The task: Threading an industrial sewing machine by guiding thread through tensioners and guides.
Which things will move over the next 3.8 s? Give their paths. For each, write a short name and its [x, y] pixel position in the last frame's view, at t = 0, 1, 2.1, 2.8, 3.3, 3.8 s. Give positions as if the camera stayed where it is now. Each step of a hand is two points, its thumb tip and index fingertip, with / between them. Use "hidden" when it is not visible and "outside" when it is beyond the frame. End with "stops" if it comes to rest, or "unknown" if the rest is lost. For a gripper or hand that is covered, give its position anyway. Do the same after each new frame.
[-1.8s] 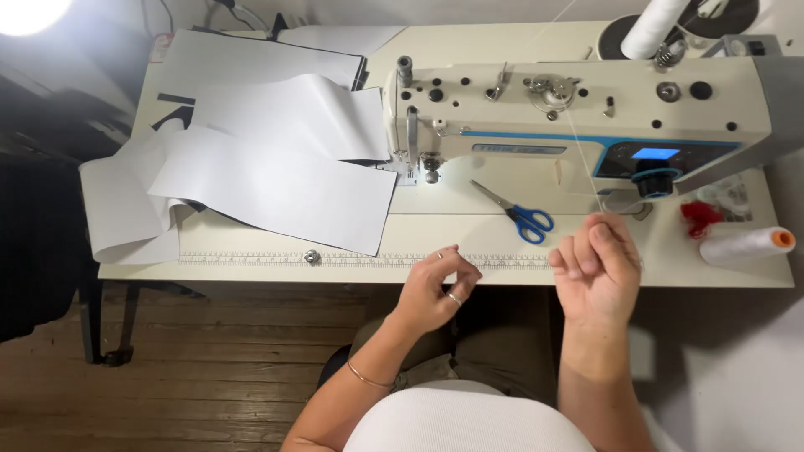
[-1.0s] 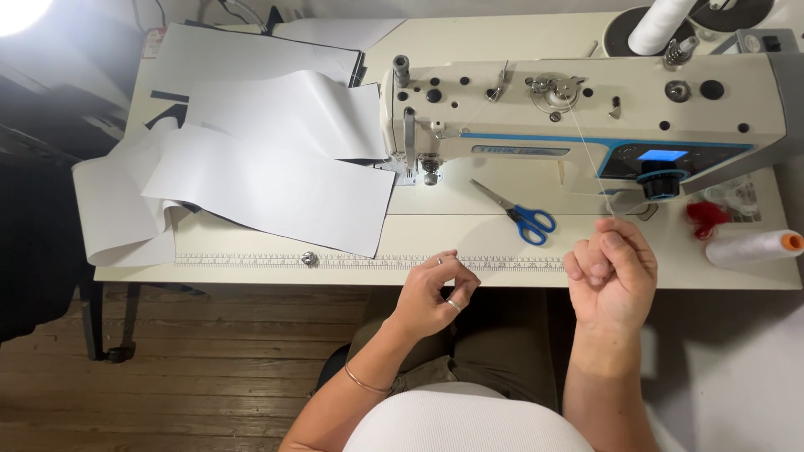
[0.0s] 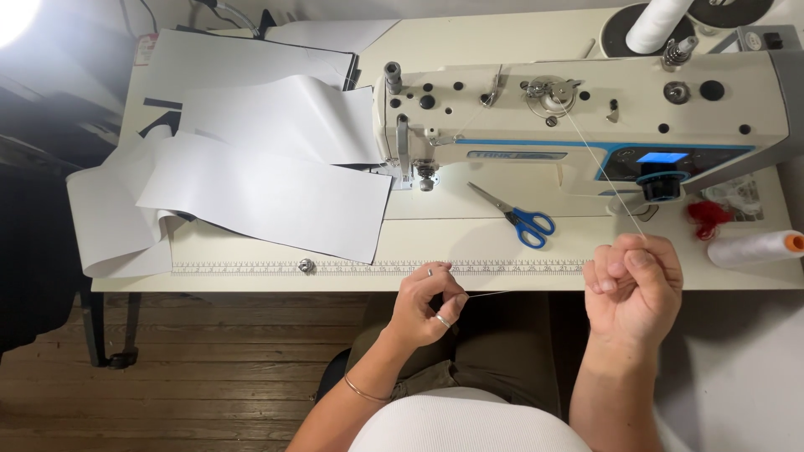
white sewing thread: [631, 216] [615, 210] [597, 204] [581, 200] [569, 197] [577, 182]
left hand: [458, 299]/[455, 306] [455, 294]/[451, 302] [440, 301]/[443, 304] [448, 307]/[453, 308] [400, 322]/[404, 299] [356, 376]/[347, 360]
right hand: [629, 256]/[627, 249] [616, 247]/[610, 239] [594, 244]/[593, 230] [581, 236]/[577, 222] [565, 235]/[561, 223] [576, 224]/[573, 215]

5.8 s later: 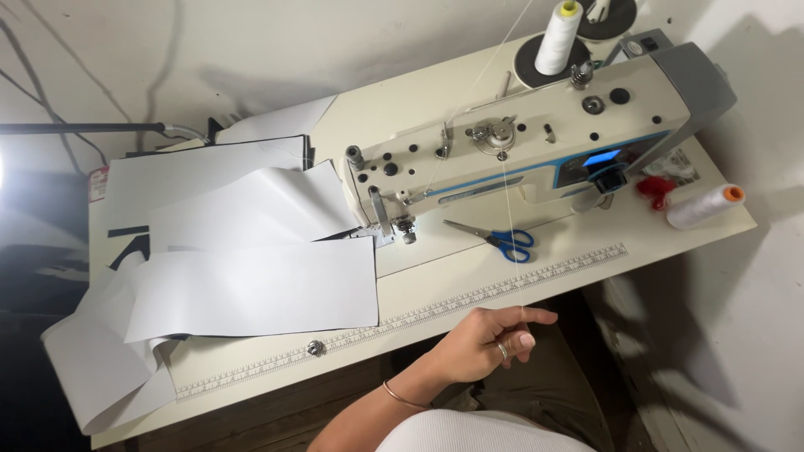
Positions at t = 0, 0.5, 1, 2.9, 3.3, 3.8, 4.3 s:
white sewing thread: [514, 251] [515, 251] [501, 181] [546, 234] [535, 248] [561, 241] [570, 250]
left hand: [534, 336]/[553, 316] [534, 339]/[553, 312] [480, 350]/[481, 315] outside [442, 312]/[443, 265] [440, 331]/[434, 338] [440, 334]/[435, 344]

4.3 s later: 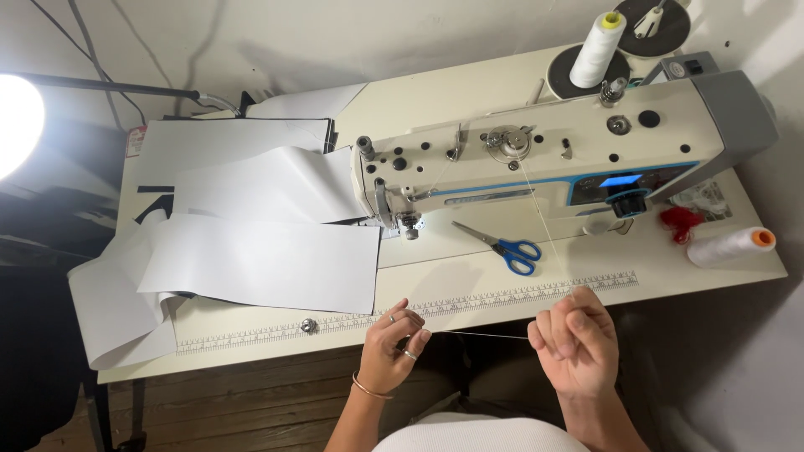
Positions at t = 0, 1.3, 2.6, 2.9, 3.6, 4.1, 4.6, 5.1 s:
white sewing thread: [560, 267] [542, 278] [543, 277] [542, 277] [546, 278] [545, 276] [551, 270] [557, 255]
left hand: [427, 331]/[422, 340] [427, 335]/[424, 344] [428, 336]/[425, 347] [428, 335]/[425, 347] [427, 334]/[428, 344] [433, 335]/[435, 342] [440, 345]/[434, 350] [440, 348]/[438, 352]
right hand: [573, 314]/[563, 304] [549, 325]/[541, 316] [551, 329]/[544, 320] [551, 326]/[544, 320] [553, 326]/[547, 320] [550, 327]/[544, 318] [554, 305]/[548, 295] [561, 288]/[553, 279]

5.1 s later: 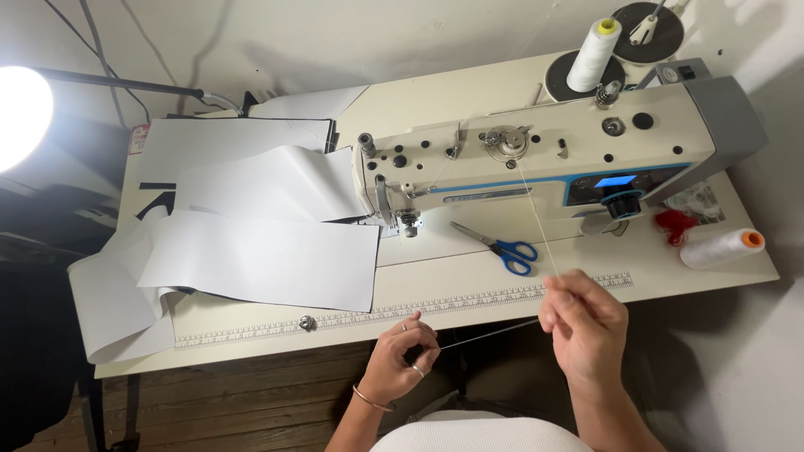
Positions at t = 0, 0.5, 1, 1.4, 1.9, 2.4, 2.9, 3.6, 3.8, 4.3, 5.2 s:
white sewing thread: [551, 259] [538, 202] [533, 182] [533, 178] [536, 177] [540, 176] [531, 181] stops
left hand: [437, 351]/[434, 355] [438, 349]/[438, 354] [435, 360]/[451, 361] [446, 360]/[457, 361] [448, 365]/[462, 367] [444, 366]/[461, 367] [440, 369]/[460, 369] [447, 370]/[461, 369] stops
right hand: [556, 293]/[548, 283] [544, 227]/[536, 215] [536, 205]/[528, 192] [539, 202]/[527, 188] [542, 201]/[531, 186] [545, 202]/[535, 187] [537, 204]/[527, 190] [542, 208]/[534, 193] [543, 207]/[534, 191] [541, 206]/[532, 190] [535, 200]/[527, 187]

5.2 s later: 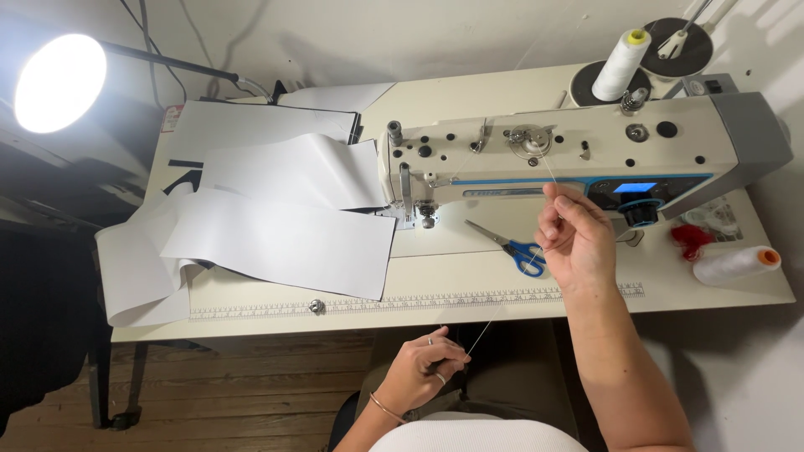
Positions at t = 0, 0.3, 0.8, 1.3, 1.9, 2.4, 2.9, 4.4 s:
white sewing thread: [555, 180] [551, 182] [548, 184] [547, 188] [557, 238] [558, 222] [562, 213] [550, 187]
left hand: [455, 362]/[465, 361] [460, 361]/[467, 362] [465, 361]/[476, 360] [467, 357]/[475, 361] [471, 363]/[481, 361] [456, 354]/[470, 350] [447, 350]/[466, 350] [468, 366]/[474, 365]
right hand: [555, 200]/[548, 187] [555, 205]/[547, 189] [555, 208]/[547, 192] [554, 211]/[543, 197] [543, 161]/[543, 134] [561, 136]/[530, 117] [564, 134]/[548, 136] [556, 208]/[547, 200]

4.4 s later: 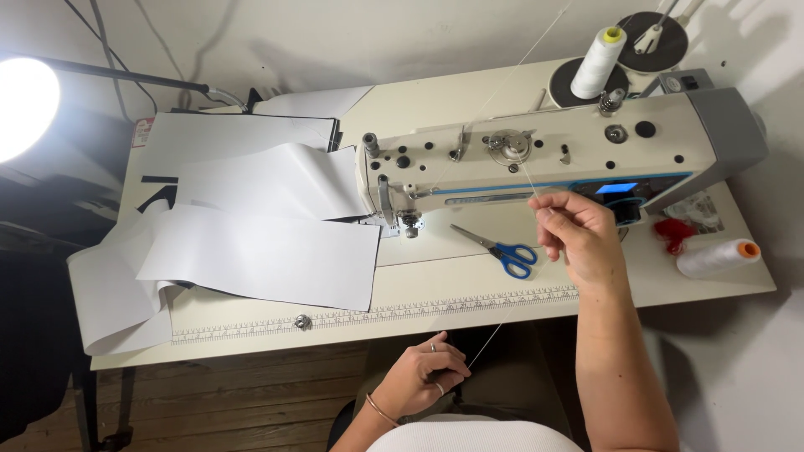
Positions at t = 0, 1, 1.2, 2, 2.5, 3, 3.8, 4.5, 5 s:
white sewing thread: [534, 191] [534, 196] [535, 196] [557, 235] [552, 241] [544, 226] [552, 246] [553, 241] [555, 239]
left hand: [460, 375]/[466, 375] [446, 379]/[459, 381] [445, 381]/[459, 381] [445, 381]/[456, 382] [444, 378]/[450, 380] [442, 376]/[450, 377] [458, 383]/[460, 386] [458, 389]/[458, 392] [456, 389]/[457, 392]
right hand: [541, 213]/[531, 205] [540, 225]/[530, 210] [540, 225]/[530, 207] [529, 184]/[530, 132] stops

